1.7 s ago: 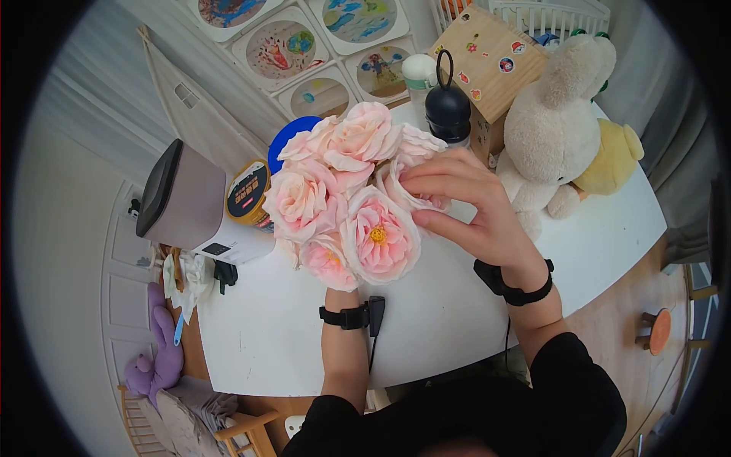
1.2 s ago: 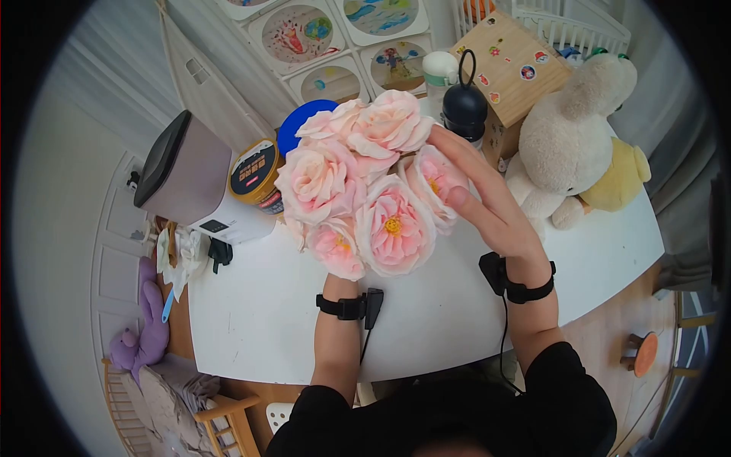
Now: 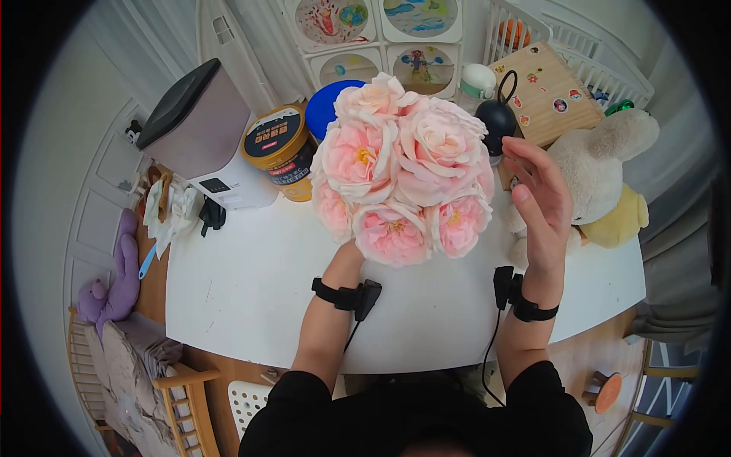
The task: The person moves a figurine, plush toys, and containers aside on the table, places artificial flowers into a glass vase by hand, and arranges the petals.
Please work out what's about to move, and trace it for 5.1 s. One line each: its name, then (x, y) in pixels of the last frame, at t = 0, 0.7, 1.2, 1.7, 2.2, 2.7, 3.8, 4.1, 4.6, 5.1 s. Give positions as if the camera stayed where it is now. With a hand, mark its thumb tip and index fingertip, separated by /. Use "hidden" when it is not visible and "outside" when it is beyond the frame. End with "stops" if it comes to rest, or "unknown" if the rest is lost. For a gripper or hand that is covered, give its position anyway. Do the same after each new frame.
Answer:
bunch of pink artificial flowers: (402, 171) (411, 170) (431, 169) (428, 173) (416, 191) (411, 195) stops
left hand: (414, 205)/(408, 172) (419, 225)/(412, 190) (398, 244)/(404, 202) (403, 246)/(403, 202) (403, 259)/(402, 218) (364, 242)/(368, 201) (360, 215)/(372, 179) (372, 217)/(381, 178) (369, 216)/(372, 172) (389, 231)/(390, 183)
right hand: (516, 188)/(516, 145) (438, 231)/(437, 182) (443, 197)/(446, 165) (447, 215)/(450, 182) (504, 188)/(504, 158) (497, 188)/(496, 177) (471, 235)/(471, 210) (469, 231)/(472, 217) (480, 224)/(488, 199) (481, 224)/(491, 206)

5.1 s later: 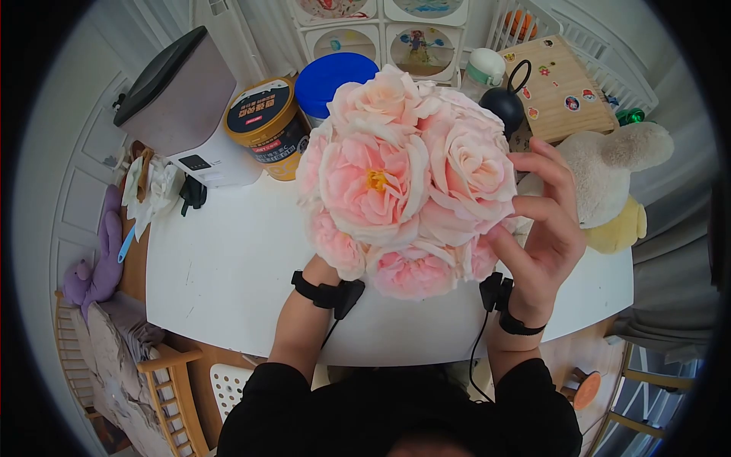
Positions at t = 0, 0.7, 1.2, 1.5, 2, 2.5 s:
bunch of pink artificial flowers: (405, 185) (416, 153) (433, 95) (456, 129) (464, 160) (464, 121)
textured glass vase: hidden hidden (411, 253) (418, 241) (425, 276) (433, 247)
left hand: (382, 221)/(386, 169) (401, 219)/(404, 169) (433, 225)/(427, 182) (448, 237)/(427, 189) (432, 290)/(449, 219) (442, 267)/(447, 199)
right hand: (489, 226)/(503, 208) (541, 175)/(545, 144) (438, 208)/(434, 150) (420, 210)/(427, 165) (427, 215)/(431, 165) (439, 235)/(430, 175)

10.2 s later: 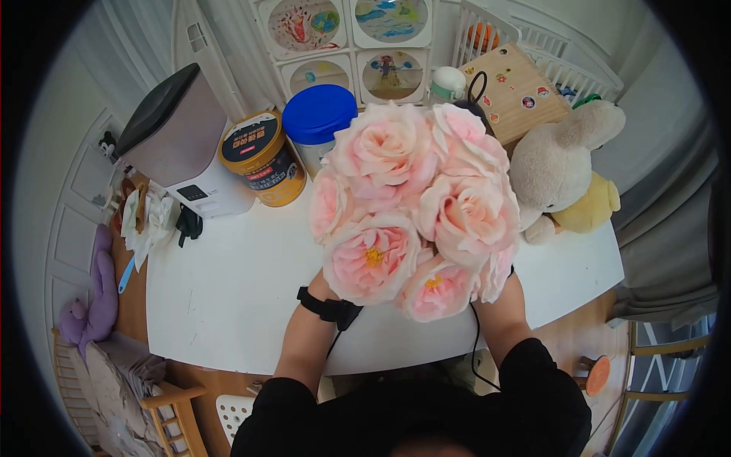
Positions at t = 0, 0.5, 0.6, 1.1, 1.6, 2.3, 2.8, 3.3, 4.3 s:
bunch of pink artificial flowers: (413, 209) (395, 205) (411, 196) (412, 155) (449, 151) (432, 133) (431, 157) (377, 187) (374, 186)
textured glass vase: hidden hidden hidden (412, 282) (419, 271) (422, 250) (419, 270) hidden hidden
left hand: (396, 246)/(399, 208) (395, 246)/(397, 212) (396, 247)/(398, 214) (429, 279)/(428, 215) (433, 282)/(436, 227) (438, 266)/(433, 219) (437, 284)/(441, 224) unknown
right hand: (475, 265)/(452, 222) (411, 266)/(400, 213) (423, 253)/(414, 201) (410, 233)/(414, 179) (412, 230)/(418, 167) (412, 231)/(422, 163) (405, 227)/(412, 178) (410, 232)/(409, 197) (412, 267)/(407, 198)

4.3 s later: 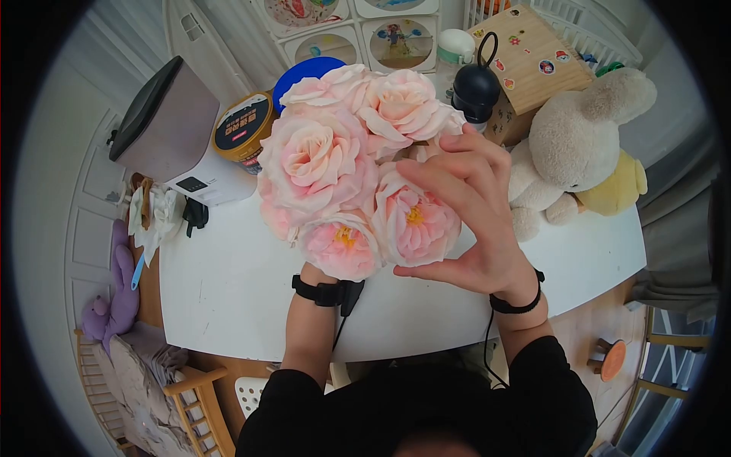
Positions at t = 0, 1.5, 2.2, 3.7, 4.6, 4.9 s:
bunch of pink artificial flowers: (358, 171) hidden (365, 151) (396, 181) (393, 209) (401, 127)
right hand: (410, 264)/(396, 186) (411, 272)/(414, 205) (416, 242)/(422, 185) (407, 211)/(394, 160) (419, 209)/(412, 152) (422, 210)/(424, 146)

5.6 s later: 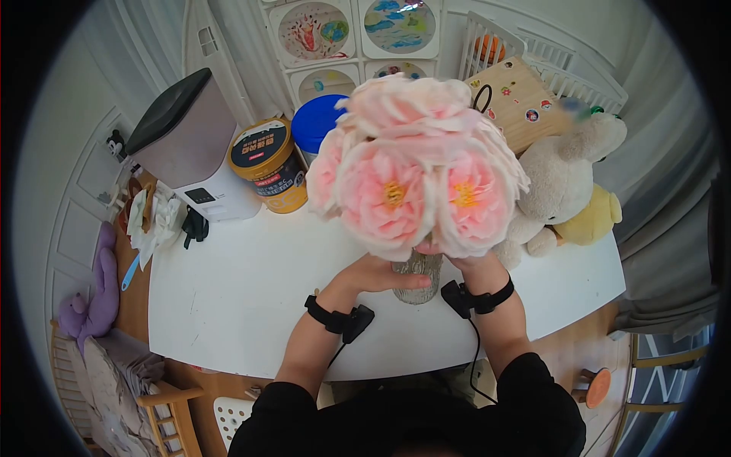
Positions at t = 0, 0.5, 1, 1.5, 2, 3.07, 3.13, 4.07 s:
bunch of pink artificial flowers: (417, 166) (443, 186) (449, 165) (436, 169) (427, 182) (404, 194) (403, 204) (394, 236)
textured glass vase: (416, 276) (418, 298) (422, 269) (421, 278) (413, 291) hidden hidden hidden
left hand: (425, 279)/(431, 240) (434, 294)/(443, 248) (436, 288)/(439, 237) (433, 286)/(435, 235) (431, 285)/(434, 243) (408, 258)/(400, 224) unknown
right hand: (402, 232)/(420, 167) (406, 226)/(420, 174) (433, 247)/(432, 186) (425, 259)/(427, 187) (402, 243)/(411, 185) (402, 242)/(404, 190) (417, 258)/(419, 205) (401, 237)/(404, 189)

